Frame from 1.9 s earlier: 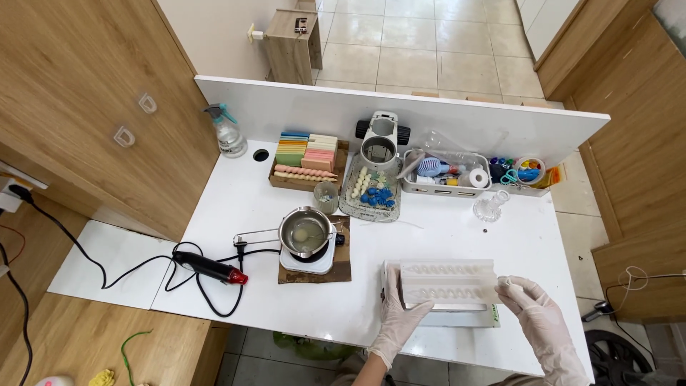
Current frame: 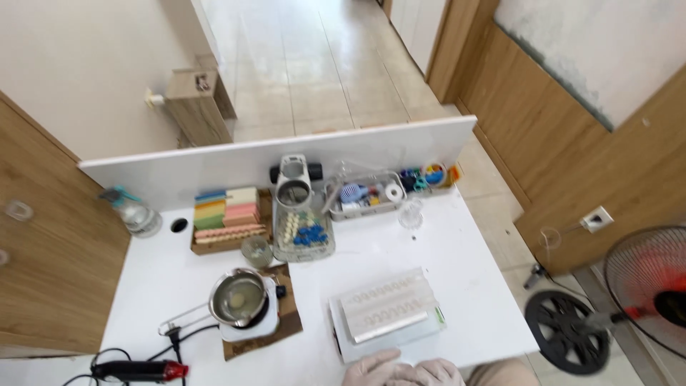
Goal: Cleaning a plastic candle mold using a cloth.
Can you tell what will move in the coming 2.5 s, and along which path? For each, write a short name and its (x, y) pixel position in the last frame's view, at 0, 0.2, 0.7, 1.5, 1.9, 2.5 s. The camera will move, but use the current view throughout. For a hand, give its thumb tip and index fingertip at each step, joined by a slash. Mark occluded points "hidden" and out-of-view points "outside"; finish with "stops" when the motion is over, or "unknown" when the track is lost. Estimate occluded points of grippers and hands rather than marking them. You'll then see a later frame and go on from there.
translucent plastic candle mold: (388, 306) (388, 306) (388, 306) (388, 306) (378, 284) (378, 286)
small white cloth: hidden hidden hidden (440, 311) (427, 274) (394, 289)

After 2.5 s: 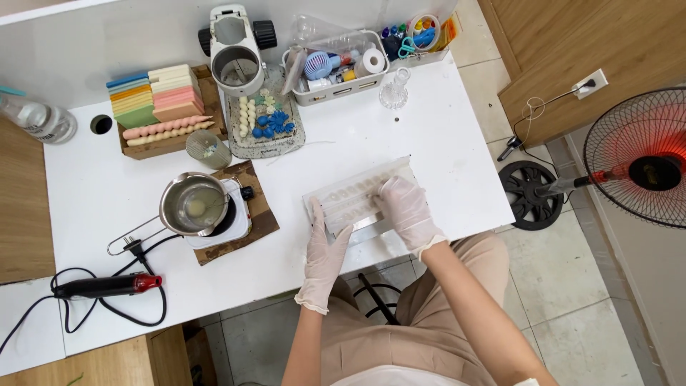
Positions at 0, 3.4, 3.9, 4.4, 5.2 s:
small white cloth: (378, 194) (423, 200) (413, 206) (420, 204) (412, 167)
right hand: (377, 198)/(377, 195) (425, 198)/(422, 196) (417, 198)/(416, 197) (430, 200)/(425, 198) (413, 171)/(410, 166)

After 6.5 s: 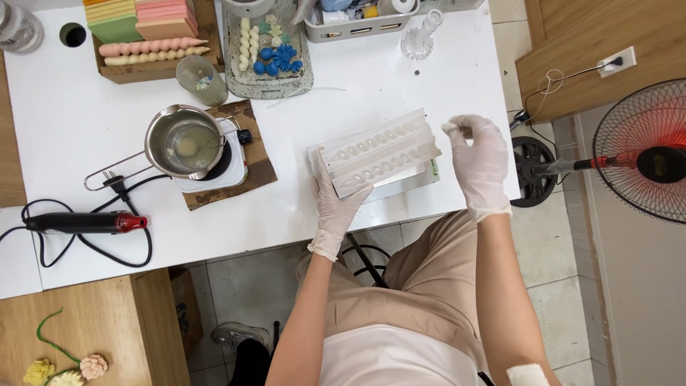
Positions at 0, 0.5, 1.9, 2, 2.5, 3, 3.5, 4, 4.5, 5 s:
small white cloth: (451, 129) (379, 131) hidden hidden (361, 125) (341, 130) (337, 139) (322, 145) (315, 153) (347, 235)
left hand: (374, 190)/(319, 149) (372, 189)/(319, 150) (329, 175)/(322, 153) (324, 173)/(322, 154) (318, 158)/(321, 149) (319, 160)/(319, 152) (313, 152)/(318, 153) (309, 153)/(316, 153) stops
right hand: (445, 128)/(450, 125) (378, 133)/(378, 130) (321, 162)/(322, 154) (323, 160)/(324, 154) (361, 125)/(362, 126) (334, 136)/(340, 134) (337, 145)/(340, 141) (324, 151)/(329, 147) (324, 162)/(326, 154) (346, 244)/(342, 234)

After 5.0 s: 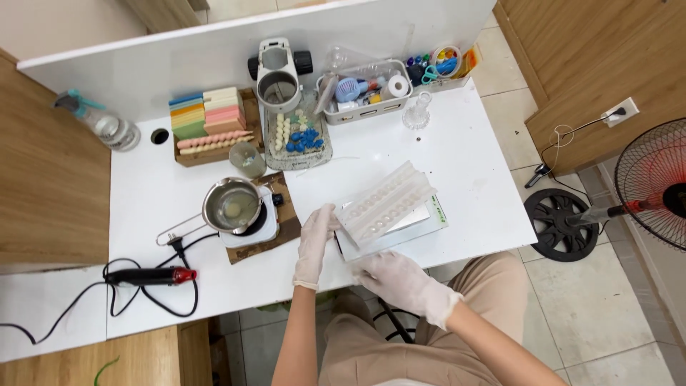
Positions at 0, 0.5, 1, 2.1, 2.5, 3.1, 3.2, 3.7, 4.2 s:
translucent plastic candle mold: (385, 204) (378, 205) (374, 208) stops
small white cloth: (359, 272) (431, 211) (396, 166) (371, 235) (361, 249) (436, 257) (436, 265) (432, 264) (422, 275)
left hand: (325, 208)/(336, 213) (334, 228)/(336, 228) (352, 252)/(359, 254) (361, 259)/(364, 257) (358, 260)/(363, 256) (365, 268)/(369, 255) (368, 266)/(373, 259) (370, 266)/(374, 259) (357, 251)/(359, 249)
right hand: (358, 280)/(355, 271) (427, 218)/(425, 212) (402, 173)/(394, 172) (372, 239)/(372, 237) (368, 255)/(369, 252) (437, 262)/(430, 248) (441, 266)/(433, 253) (434, 267)/(424, 253) (422, 277)/(414, 268)

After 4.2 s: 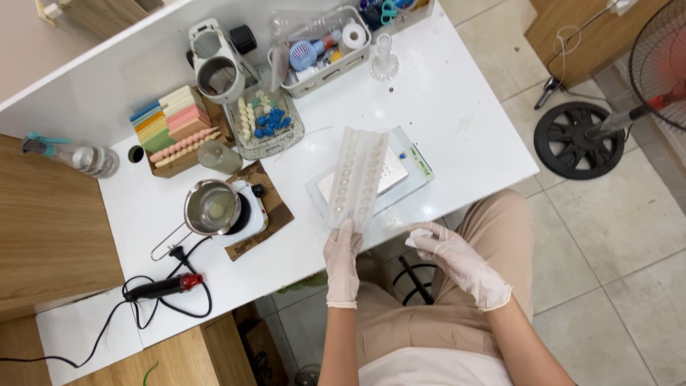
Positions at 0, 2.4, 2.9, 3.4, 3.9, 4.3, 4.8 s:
translucent plastic candle mold: (358, 179) hidden hidden (379, 209) (377, 184) (381, 185) (373, 181)
small white cloth: (417, 238) (401, 172) (408, 185) (418, 205) (442, 176) (439, 175) (417, 206)
right hand: (417, 241)/(409, 232) (406, 168)/(399, 164) (411, 183)/(403, 172) (421, 202)/(411, 194) (443, 170)/(436, 166) (435, 174)/(432, 161) (413, 199)/(413, 198)

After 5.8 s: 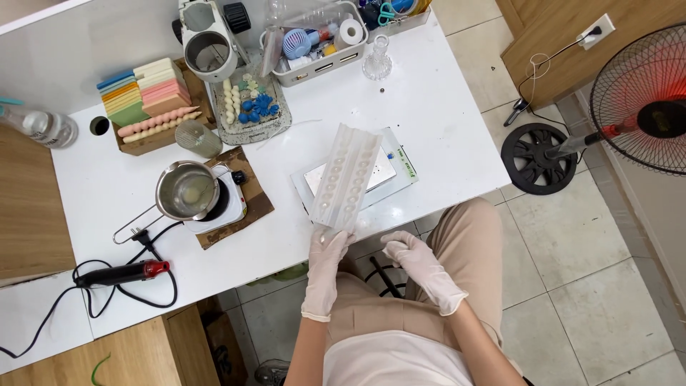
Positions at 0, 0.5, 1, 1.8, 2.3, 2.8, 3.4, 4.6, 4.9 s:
small white cloth: (393, 249) (412, 246) (430, 247) (421, 241) (419, 249) (427, 257) (425, 256) (407, 235) (399, 233)
left hand: (344, 235)/(336, 223) (332, 232)/(283, 214) (312, 215)/(286, 188) (317, 215)/(292, 184) (337, 230)/(303, 208) (329, 222)/(301, 202) (323, 234)/(301, 219) (357, 249)/(344, 222) (349, 259)/(331, 231)
right hand: (388, 245)/(383, 244) (409, 242)/(402, 239) (427, 240)/(419, 237) (420, 238)/(412, 236) (424, 250)/(410, 237) (432, 256)/(419, 244) (424, 253)/(415, 242) (405, 237)/(398, 225) (393, 229)/(394, 213)

